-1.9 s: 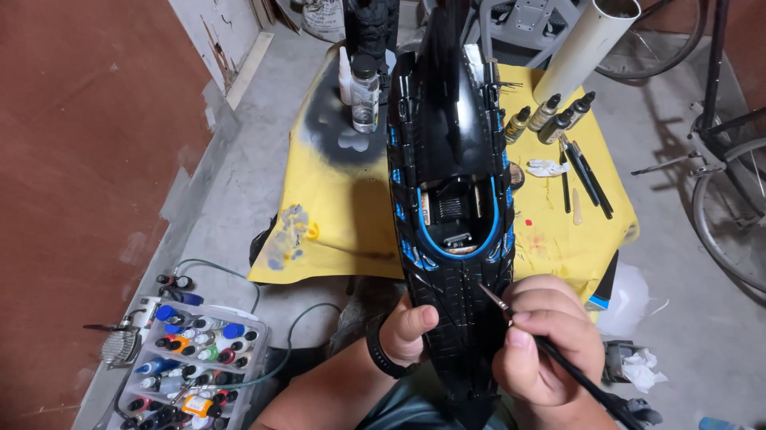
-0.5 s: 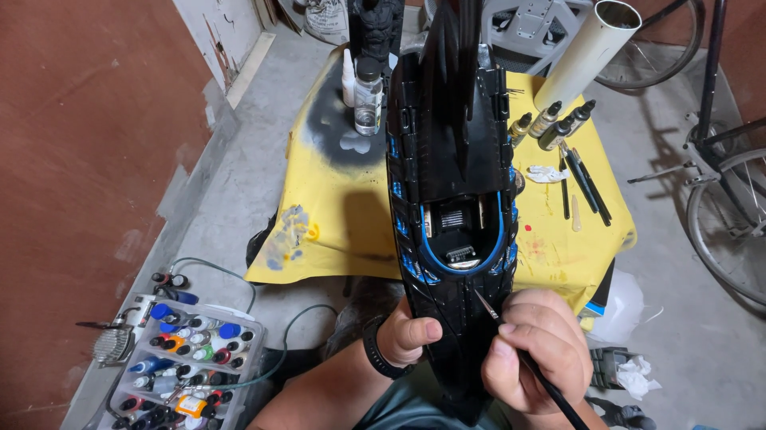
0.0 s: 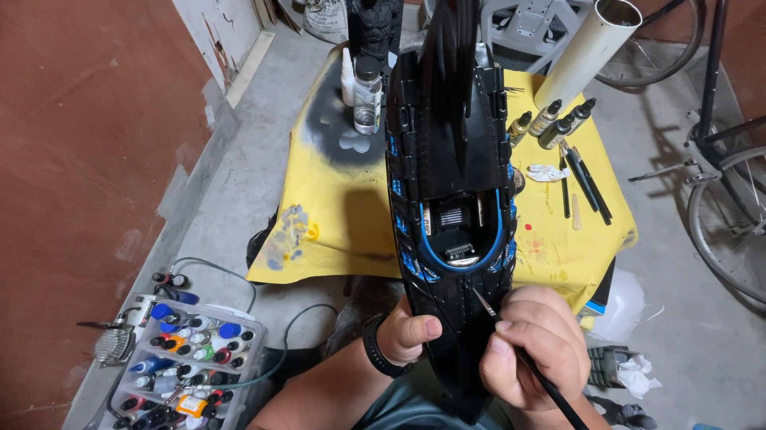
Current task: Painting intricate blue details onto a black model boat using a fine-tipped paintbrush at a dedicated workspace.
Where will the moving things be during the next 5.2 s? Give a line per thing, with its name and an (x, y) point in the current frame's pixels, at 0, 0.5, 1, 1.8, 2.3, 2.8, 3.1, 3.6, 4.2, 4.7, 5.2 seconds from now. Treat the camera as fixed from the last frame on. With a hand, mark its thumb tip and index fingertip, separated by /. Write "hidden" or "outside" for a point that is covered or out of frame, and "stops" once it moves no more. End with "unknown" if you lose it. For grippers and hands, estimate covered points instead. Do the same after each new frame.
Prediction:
fine-tipped black paintbrush: (527, 358) (529, 358) (531, 360) (531, 360) (535, 362) (533, 363) (532, 362) (536, 362) (535, 361) (538, 361) (569, 360)
left hand: (442, 323)/(466, 273) (440, 324)/(465, 278) (440, 326)/(465, 277) (440, 324)/(466, 280) (441, 320)/(466, 279) (441, 320)/(466, 279) (441, 319)/(467, 276) (441, 319)/(467, 276) (441, 317)/(467, 276) (441, 317)/(465, 275) (429, 298)/(466, 262)
right hand: (498, 334)/(507, 328) (501, 334)/(509, 326) (502, 342)/(514, 334) (500, 342)/(511, 331) (504, 338)/(511, 332) (501, 338)/(510, 330) (499, 337)/(508, 329) (501, 337)/(509, 329) (500, 334)/(508, 326) (503, 333)/(509, 328) (522, 326)/(529, 322)

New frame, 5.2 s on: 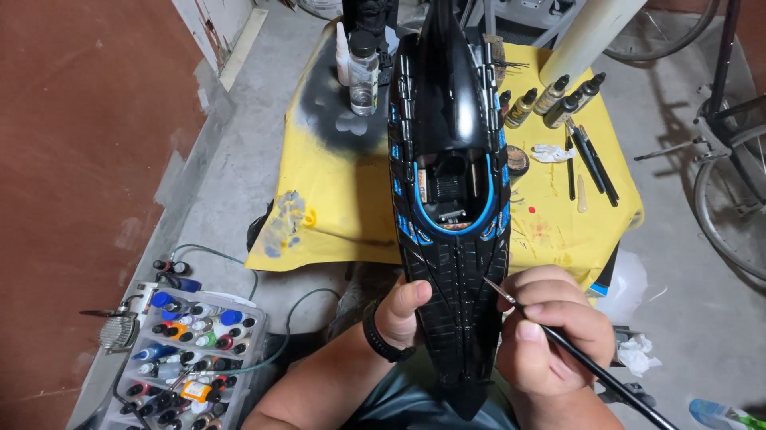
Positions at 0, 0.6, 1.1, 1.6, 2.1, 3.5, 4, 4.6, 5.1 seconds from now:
black model boat: (451, 191) (447, 188) (446, 189) (445, 191) (444, 190) (449, 191) (449, 196) (433, 177) (428, 182)
fine-tipped black paintbrush: (574, 352) (535, 353) (529, 351) (531, 351) (528, 351) (596, 353) (575, 363) (557, 349) (528, 350)
left hand: (429, 287)/(467, 248) (428, 283)/(466, 244) (428, 283)/(460, 243) (428, 285)/(463, 249) (429, 284)/(461, 251) (418, 277)/(462, 236) (415, 289)/(506, 265) (428, 276)/(463, 240) (423, 289)/(447, 239)
right hand: (525, 317)/(532, 312) (492, 313)/(501, 306) (486, 308)/(492, 303) (487, 311)/(495, 305) (485, 311)/(492, 305) (538, 327)/(534, 313) (536, 346)/(528, 332) (515, 325)/(515, 317) (498, 333)/(505, 320)

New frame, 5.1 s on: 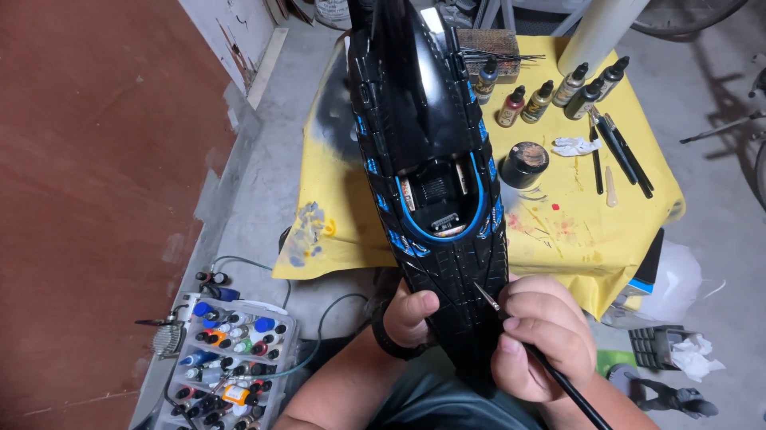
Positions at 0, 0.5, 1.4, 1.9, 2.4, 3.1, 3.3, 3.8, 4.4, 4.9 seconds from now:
black model boat: (434, 189) (431, 191) (433, 190) (433, 188) (406, 179) (408, 161) (406, 162) (409, 166) (429, 176) (428, 179)
fine-tipped black paintbrush: (539, 357) (526, 357) (530, 358) (530, 358) (637, 231) (588, 174) (588, 175) (613, 218) (519, 325) (511, 332)
left hand: (435, 296)/(458, 244) (436, 300)/(458, 251) (438, 298)/(460, 249) (437, 298)/(459, 253) (423, 295)/(462, 251) (424, 262)/(440, 230) (422, 260)/(436, 226) (410, 252)/(457, 225) (428, 271)/(453, 229) (433, 279)/(453, 236)
right hand: (507, 340)/(515, 326) (499, 344)/(506, 332) (503, 343)/(510, 331) (501, 342)/(508, 327) (590, 205)/(586, 208) (553, 171)/(553, 169) (554, 171)/(552, 165) (566, 201)/(563, 195) (491, 306)/(496, 300) (480, 309)/(485, 302)

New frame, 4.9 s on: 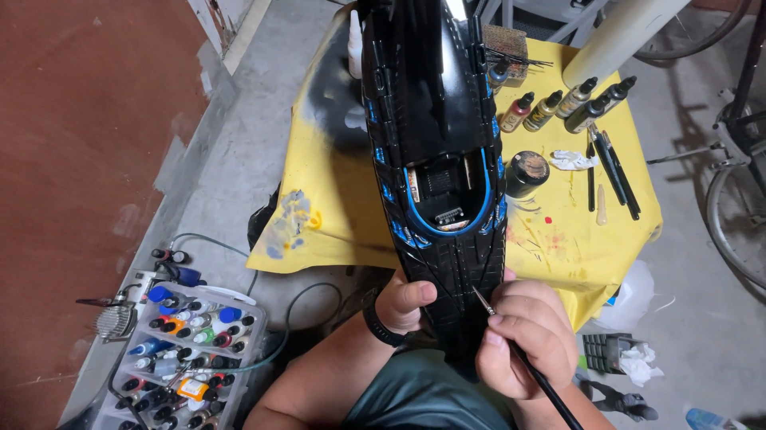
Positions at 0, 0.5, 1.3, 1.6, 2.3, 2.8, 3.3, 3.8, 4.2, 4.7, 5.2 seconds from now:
fine-tipped black paintbrush: (524, 358) (520, 356) (532, 361) (529, 362) (525, 361) (544, 365) (533, 370) stops
left hand: (434, 288)/(458, 243) (436, 287)/(459, 245) (437, 285)/(460, 244) (436, 286)/(459, 243) (436, 285)/(460, 242) (432, 279)/(453, 231) (429, 275)/(453, 230) (429, 275)/(455, 231) (430, 275)/(454, 232) (429, 273)/(484, 227) (428, 272)/(463, 223)

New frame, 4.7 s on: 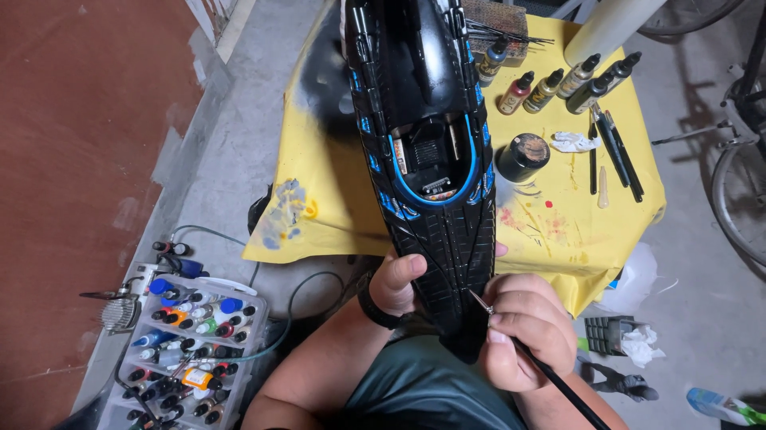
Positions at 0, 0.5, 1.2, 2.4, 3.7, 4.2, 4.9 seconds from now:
black model boat: (426, 156) (427, 156) (428, 156) (392, 148) (354, 145) stops
fine-tipped black paintbrush: (535, 360) (530, 360) (545, 360) (620, 210) (511, 342) (497, 346) (494, 348)
left hand: (423, 263)/(480, 215) (424, 262)/(459, 212) (424, 264)/(481, 214) (387, 243)/(426, 200) (353, 243)/(436, 180) (355, 249)/(441, 187) (356, 249)/(440, 187)
right hand: (497, 327)/(498, 323) (491, 328)/(491, 321) (503, 328)/(503, 323) (563, 188)/(566, 180) (471, 315)/(476, 309) (461, 325)/(468, 313) (458, 325)/(466, 314)

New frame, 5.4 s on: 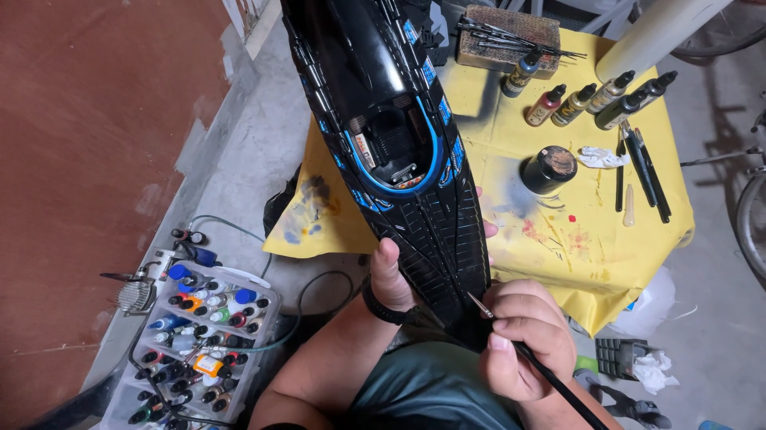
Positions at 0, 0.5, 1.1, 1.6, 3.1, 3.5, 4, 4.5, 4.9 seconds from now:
fine-tipped black paintbrush: (535, 362) (530, 362) (539, 364) (538, 366) (542, 371) (550, 373) (546, 374) stops
left hand: (387, 247)/(471, 192) (389, 247)/(473, 192) (391, 246)/(472, 191) (391, 243)/(471, 190) (392, 244)/(472, 191) (391, 243)/(473, 192) (393, 234)/(479, 215) stops
right hand: (497, 333)/(503, 328) (491, 332)/(497, 324) (500, 333)/(504, 329) (500, 335)/(505, 329) (504, 339)/(503, 335) (512, 345)/(511, 340) (505, 340)/(507, 333) (503, 337)/(507, 331) (499, 335)/(502, 329)

